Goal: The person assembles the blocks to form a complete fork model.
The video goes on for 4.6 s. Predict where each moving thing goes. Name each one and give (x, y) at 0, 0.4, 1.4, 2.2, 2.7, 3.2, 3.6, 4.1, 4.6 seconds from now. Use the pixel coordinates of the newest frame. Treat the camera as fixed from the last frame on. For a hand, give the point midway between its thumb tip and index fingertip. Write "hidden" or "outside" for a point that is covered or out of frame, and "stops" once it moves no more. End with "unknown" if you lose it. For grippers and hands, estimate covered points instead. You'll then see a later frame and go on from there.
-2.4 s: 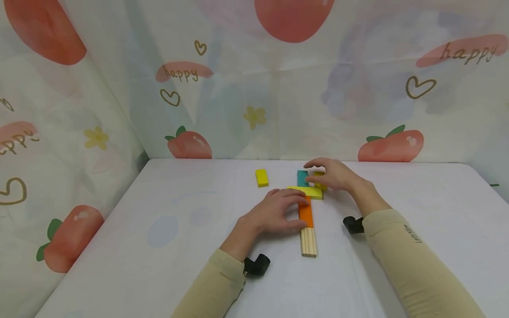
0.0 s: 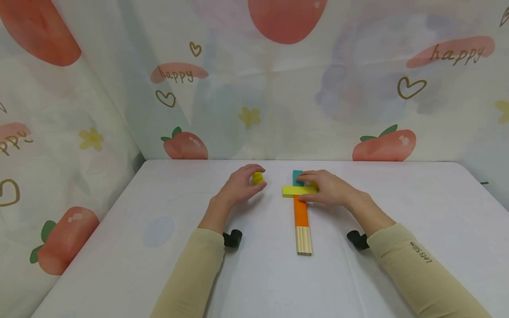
short yellow block: (258, 178) (258, 178) (258, 177) (258, 177) (258, 177) (259, 176) (262, 174) (268, 172) (276, 173)
left hand: (274, 178) (272, 177) (268, 179) (267, 179) (267, 178) (269, 177) (272, 175) (278, 174) (285, 175)

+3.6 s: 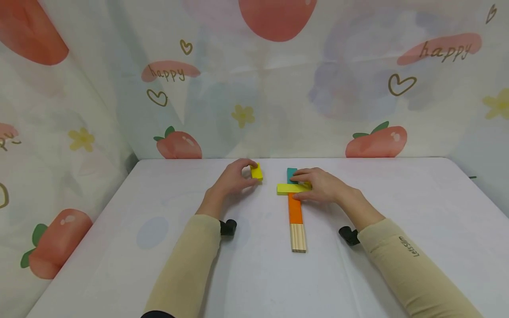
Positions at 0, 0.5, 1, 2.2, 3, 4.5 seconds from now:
short yellow block: (256, 172) (262, 171) (270, 171) (276, 175) stops
left hand: (266, 174) (272, 172) (279, 173) (285, 178) stops

